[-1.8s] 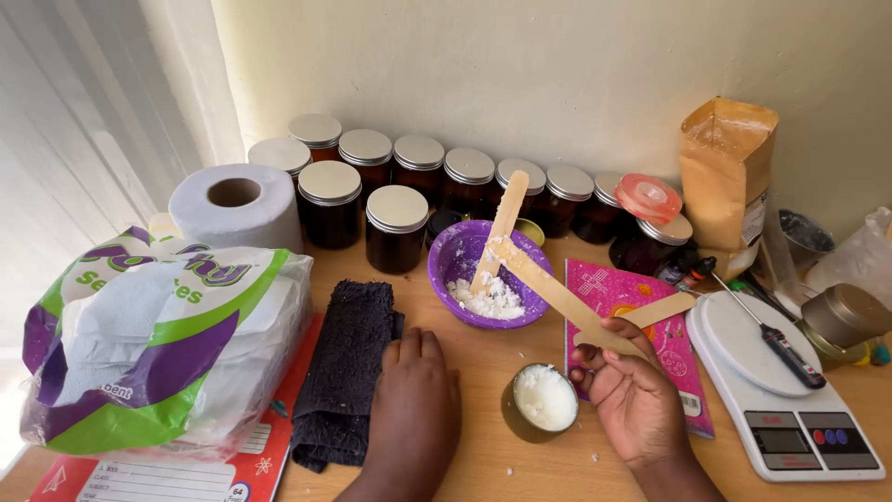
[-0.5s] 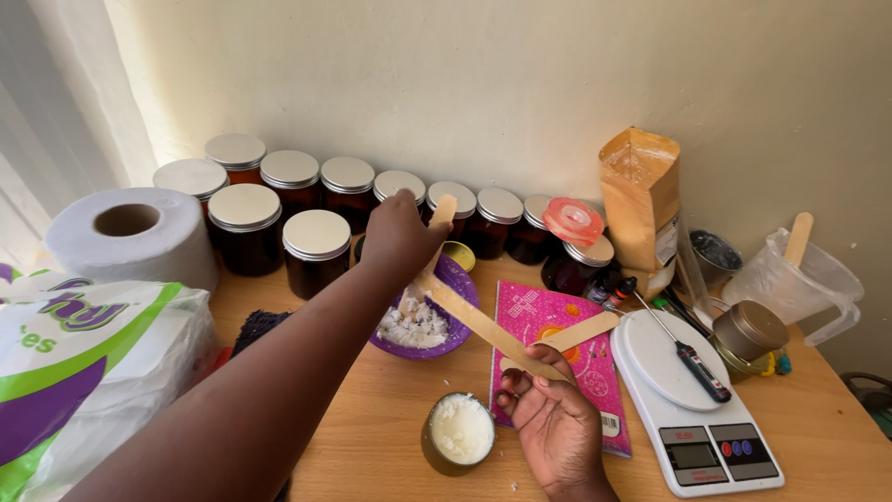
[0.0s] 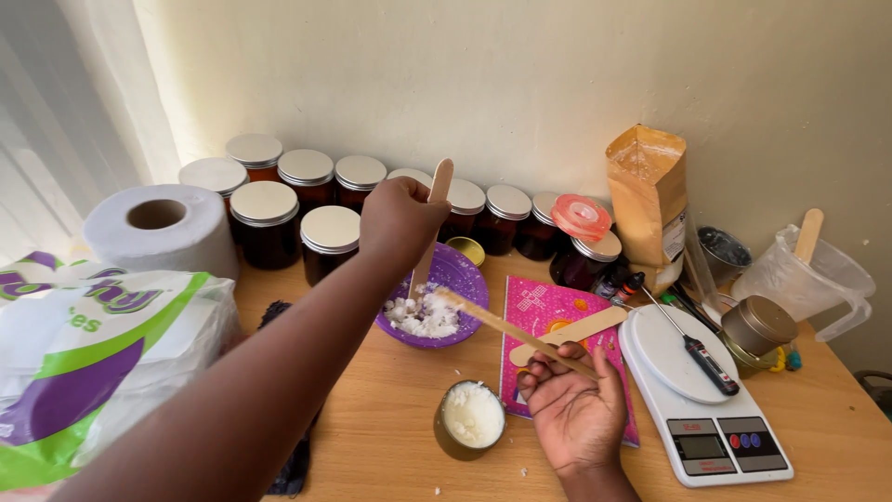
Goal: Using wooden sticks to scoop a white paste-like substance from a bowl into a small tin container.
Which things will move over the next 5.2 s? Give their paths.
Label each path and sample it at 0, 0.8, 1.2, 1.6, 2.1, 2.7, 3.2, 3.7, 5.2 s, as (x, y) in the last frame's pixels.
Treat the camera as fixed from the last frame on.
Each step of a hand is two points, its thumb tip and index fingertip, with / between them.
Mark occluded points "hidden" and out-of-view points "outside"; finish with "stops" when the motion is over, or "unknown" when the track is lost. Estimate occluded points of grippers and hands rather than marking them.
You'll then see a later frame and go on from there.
wooden stick: (516, 332) (485, 337) (463, 347) (485, 338) (480, 343) (492, 332) (490, 330) (494, 340) (481, 348)
wooden stick: (431, 229) (368, 314) (367, 308) (367, 307) (357, 301) (370, 312) (383, 324) (371, 314) (360, 311)
left hand: (438, 209)/(425, 217) (338, 318)/(380, 349) (324, 312)/(367, 327) (322, 312)/(363, 328) (309, 307)/(352, 326) (381, 303)/(380, 337) (395, 320)/(399, 316) (377, 309)/(384, 311) (369, 305)/(381, 319)
right hand: (600, 348)/(564, 353) (496, 373)/(493, 357) (477, 385)/(464, 369) (497, 378)/(485, 360) (492, 385)/(480, 362) (515, 361)/(520, 346) (517, 359)/(514, 339) (528, 363)/(513, 350) (496, 393)/(487, 366)

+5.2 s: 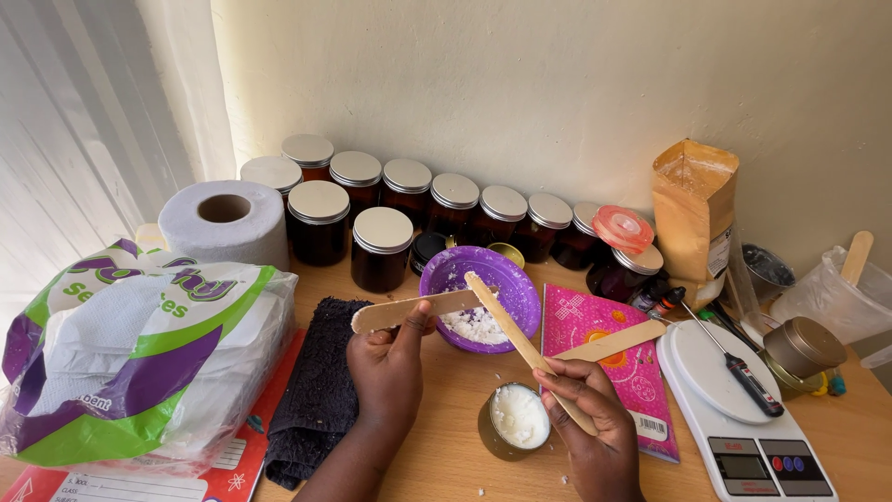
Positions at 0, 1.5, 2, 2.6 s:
wooden stick: (531, 353) (544, 355) (518, 356) (554, 335)
left hand: (426, 304)/(434, 319) (403, 324)/(408, 303) (407, 299)/(417, 294) (426, 312)/(408, 277)
right hand: (545, 398)/(537, 371) (570, 389)/(560, 364) (547, 402)/(535, 376) (584, 378)/(592, 334)

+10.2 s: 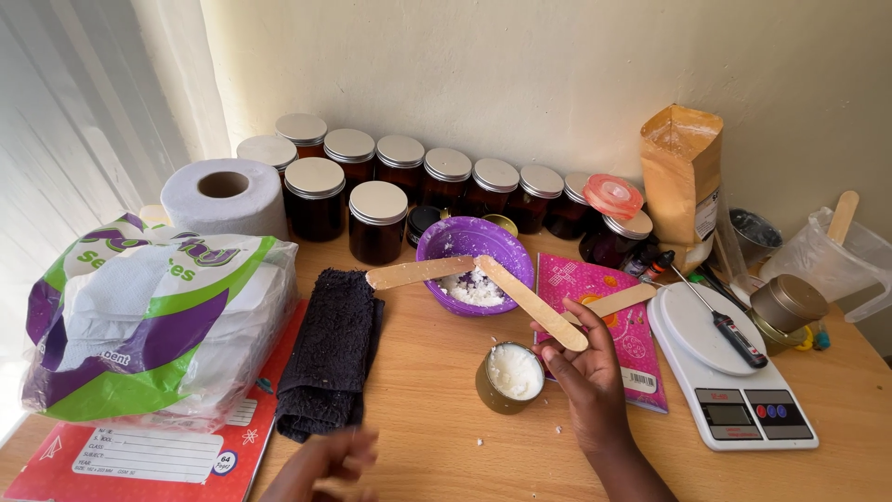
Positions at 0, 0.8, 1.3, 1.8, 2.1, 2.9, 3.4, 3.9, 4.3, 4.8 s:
wooden stick: (531, 303) (543, 302) (589, 338) (565, 332) (571, 291) (561, 284) (518, 304) (534, 293) stops
small tin of white paste: (510, 378) (510, 378) (476, 370) (478, 365) (481, 363) stops
left hand: (366, 492)/(370, 429) (523, 417)/(473, 329) (471, 414)/(462, 325) (492, 407)/(476, 337) (494, 409)/(475, 334) (496, 403)/(481, 334) (491, 404)/(485, 328) (493, 401)/(484, 331) (489, 403)/(489, 330) (492, 399)/(490, 337)
right hand: (548, 351)/(564, 302) (591, 332)/(578, 310) (671, 347)/(644, 332) (633, 305)/(606, 299) (622, 240)/(607, 238) (633, 221)/(598, 243) (537, 276)/(519, 291) (588, 228)/(563, 253) (590, 216)/(564, 247) (588, 237)/(557, 268)

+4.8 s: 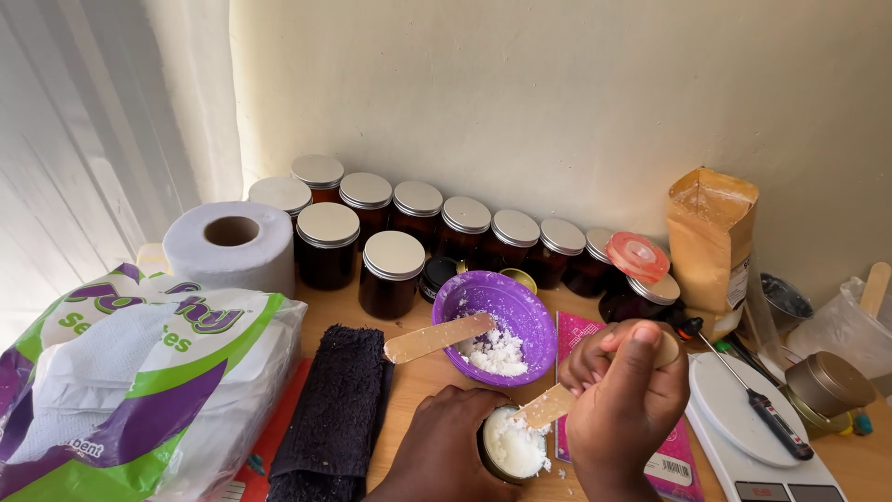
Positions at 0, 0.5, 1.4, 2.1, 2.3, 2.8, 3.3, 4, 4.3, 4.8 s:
wooden stick: (592, 382) (608, 376) (603, 384) (600, 373) (596, 373) (597, 374) (617, 372) (591, 383) (568, 394) (570, 380)
right hand: (652, 327)/(610, 356) (678, 314)/(640, 345) (670, 331)/(627, 362) (669, 317)/(629, 345) (669, 315)/(628, 343) (660, 311)/(627, 336) (695, 308)/(658, 342) (634, 320)/(605, 361) (588, 354)/(568, 387) (610, 307)/(595, 340)

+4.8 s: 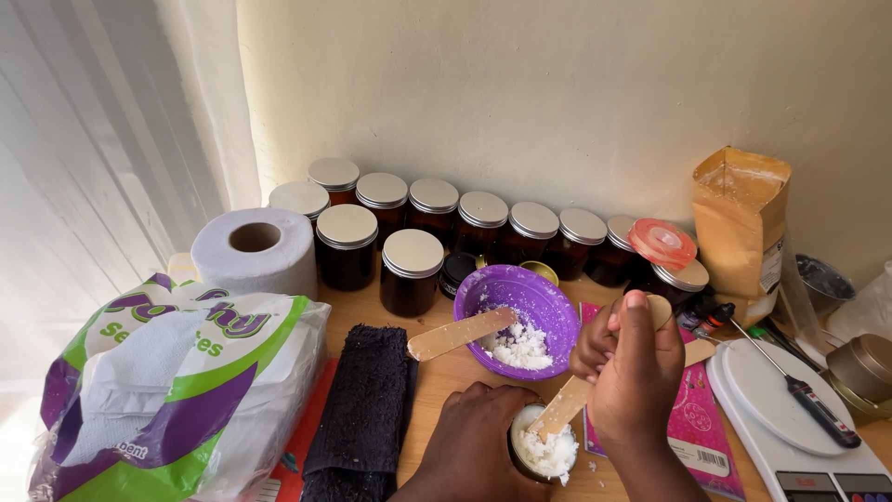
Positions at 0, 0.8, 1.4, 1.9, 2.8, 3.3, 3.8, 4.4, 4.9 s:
wooden stick: (596, 371) (598, 380) (594, 396) (597, 367) (598, 371) (600, 378) (600, 375) (611, 372) (623, 383)
left hand: (553, 489)/(545, 408) outside/(532, 394) (549, 489)/(542, 404) (550, 494)/(539, 406) (552, 493)/(544, 403) (535, 489)/(540, 383) (547, 490)/(540, 402) (562, 499)/(532, 397) (557, 495)/(530, 398)
right hand: (635, 296)/(620, 330) (627, 312)/(609, 345) (601, 371)/(587, 398) (636, 292)/(624, 328) (634, 301)/(621, 336) (630, 308)/(620, 351) (631, 306)/(616, 342) (642, 295)/(634, 335) (664, 338)/(646, 377)

